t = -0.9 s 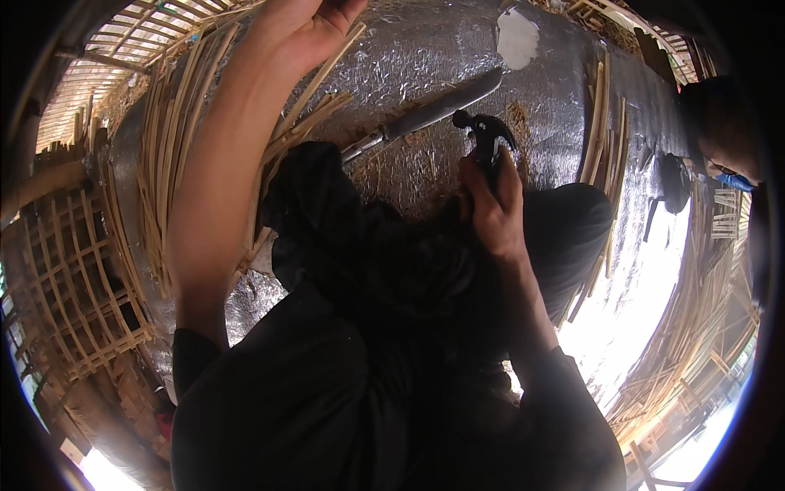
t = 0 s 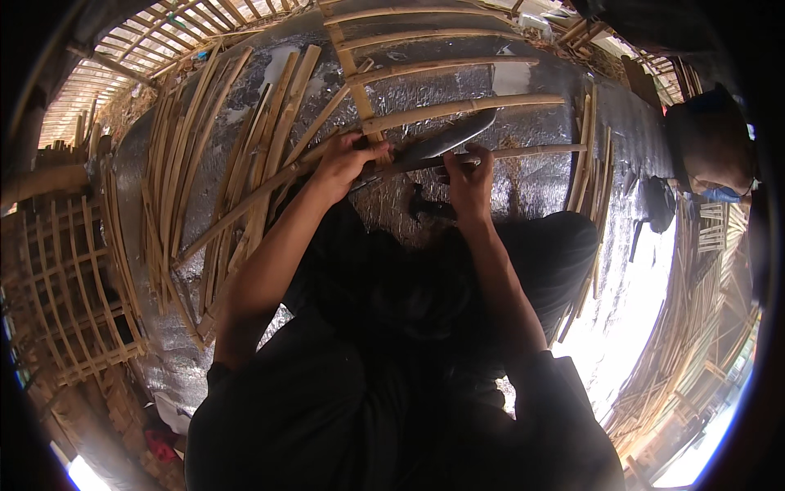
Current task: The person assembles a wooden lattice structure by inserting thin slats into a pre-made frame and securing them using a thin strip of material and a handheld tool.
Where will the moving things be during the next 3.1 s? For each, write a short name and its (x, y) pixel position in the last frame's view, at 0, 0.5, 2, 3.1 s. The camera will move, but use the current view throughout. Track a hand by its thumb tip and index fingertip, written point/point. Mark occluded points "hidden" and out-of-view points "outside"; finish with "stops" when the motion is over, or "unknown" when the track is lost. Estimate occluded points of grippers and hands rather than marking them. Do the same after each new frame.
bamboo slat frame: (405, 71) (373, 95) (349, 120) (365, 124)
left hand: (386, 145)/(387, 139) (350, 200)/(350, 187) (311, 246)/(314, 224) (317, 247)/(321, 226)
right hand: (447, 156)/(467, 147) (417, 200)/(433, 191) (486, 189)/(467, 182) (462, 218)/(508, 191)

